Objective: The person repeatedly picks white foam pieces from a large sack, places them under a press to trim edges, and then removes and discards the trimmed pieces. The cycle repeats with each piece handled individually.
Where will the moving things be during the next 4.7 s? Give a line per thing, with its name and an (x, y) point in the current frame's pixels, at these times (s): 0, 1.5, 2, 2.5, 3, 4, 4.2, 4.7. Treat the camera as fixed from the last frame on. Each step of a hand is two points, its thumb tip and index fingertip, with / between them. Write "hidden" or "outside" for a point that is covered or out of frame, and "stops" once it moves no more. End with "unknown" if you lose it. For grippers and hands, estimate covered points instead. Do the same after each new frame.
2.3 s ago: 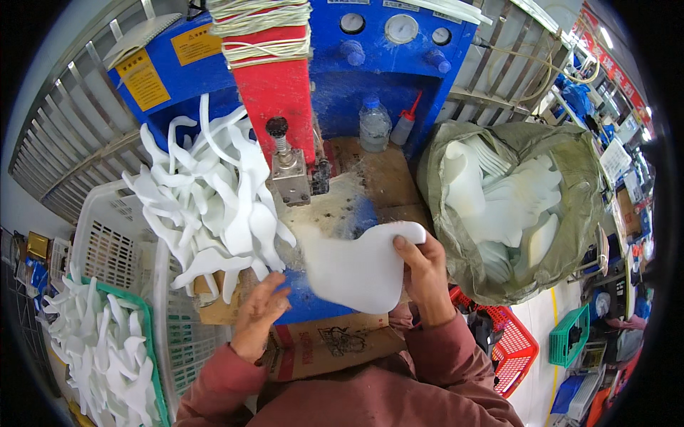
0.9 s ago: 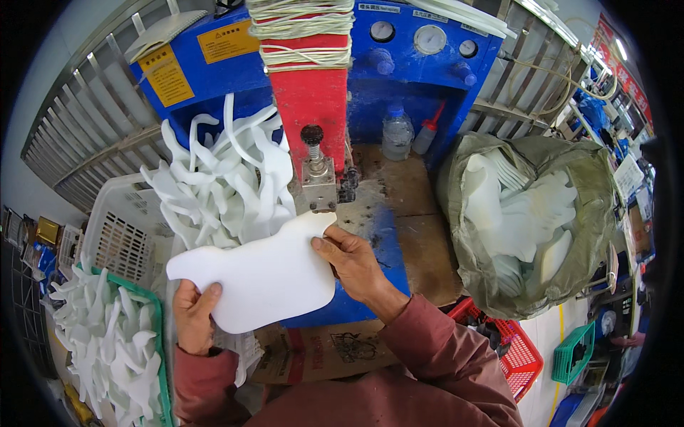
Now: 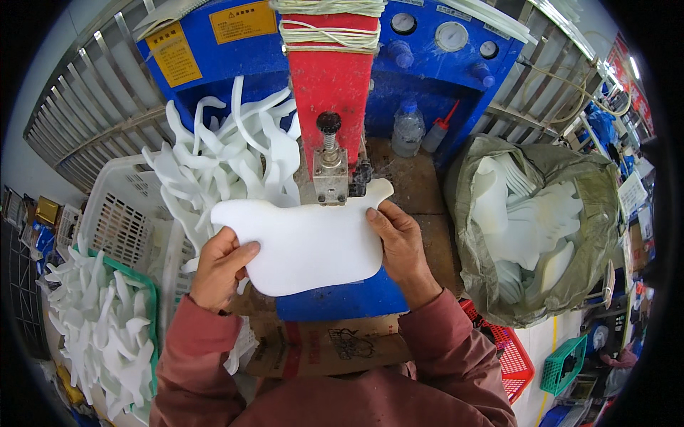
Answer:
wide flat white foam panel: (308, 243) (354, 242) (371, 249) (387, 254) (384, 268) (342, 303) (344, 309) (342, 303)
curved white foam strip: (227, 248) (227, 248) (227, 248) (227, 248) (227, 248) (227, 248) (227, 248) (212, 250)
left hand: (253, 246)/(258, 223) (298, 235)/(304, 223) (320, 242)/(324, 228) (341, 245)/(345, 232) (338, 258)/(338, 252) (298, 301)/(302, 295) (273, 303)/(276, 294) (263, 256)/(256, 238)
right hand: (371, 211)/(359, 203) (414, 215)/(404, 208) (429, 228)/(420, 219) (445, 238)/(436, 228) (441, 258)/(433, 247) (390, 288)/(388, 291) (385, 291)/(393, 293) (395, 291)/(396, 288)

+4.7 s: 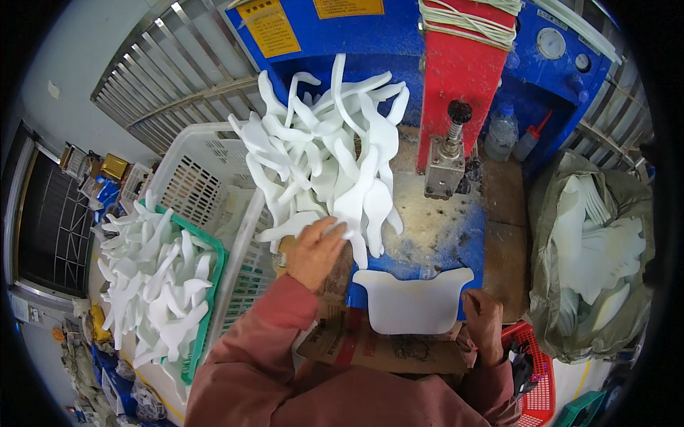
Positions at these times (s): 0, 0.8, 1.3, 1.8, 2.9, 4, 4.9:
wide flat white foam panel: (413, 303) (413, 303) (413, 303) (413, 303) (391, 314) (413, 310) (427, 311)
curved white foam strip: (296, 224) (367, 325) (369, 326) (394, 310) (394, 281) (420, 287) (418, 282)
left hand: (345, 238)/(342, 218) (324, 327)/(347, 306) (316, 323)/(345, 305) (353, 297)/(359, 286) (356, 282)/(354, 276) (395, 299)/(395, 284) (428, 306)/(436, 284)
right hand: (465, 297)/(466, 295) (389, 370)/(381, 324) (387, 374)/(379, 331) (405, 344)/(401, 311) (401, 309)/(398, 288) (455, 287)/(456, 277) (459, 283)/(461, 271)

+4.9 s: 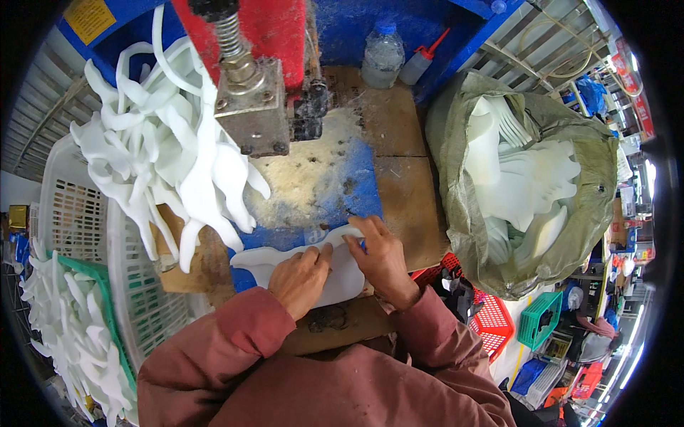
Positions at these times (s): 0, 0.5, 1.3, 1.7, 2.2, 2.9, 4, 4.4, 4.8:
wide flat white foam panel: (326, 278) (331, 271) (335, 269) (342, 262) (304, 301) (332, 271) (120, 283) (57, 232) hidden
curved white foam strip: (299, 254) (304, 251) (306, 247) (321, 236) hidden hidden (135, 237) hidden hidden
left hand: (325, 272)/(327, 245) (321, 272)/(329, 245) (326, 267)/(333, 242) (335, 250)/(340, 231) (272, 260)/(267, 228) (262, 248)/(267, 225) (112, 308)/(93, 280) (52, 257)/(37, 234) (156, 321)/(177, 293)
right hand: (354, 238)/(352, 225) (368, 231)/(371, 228) (370, 221)/(376, 218) (374, 214)/(374, 208) (298, 270)/(296, 242) (357, 230)/(366, 194) (426, 236)/(416, 216) (355, 221)/(343, 215) (403, 280)/(387, 279)

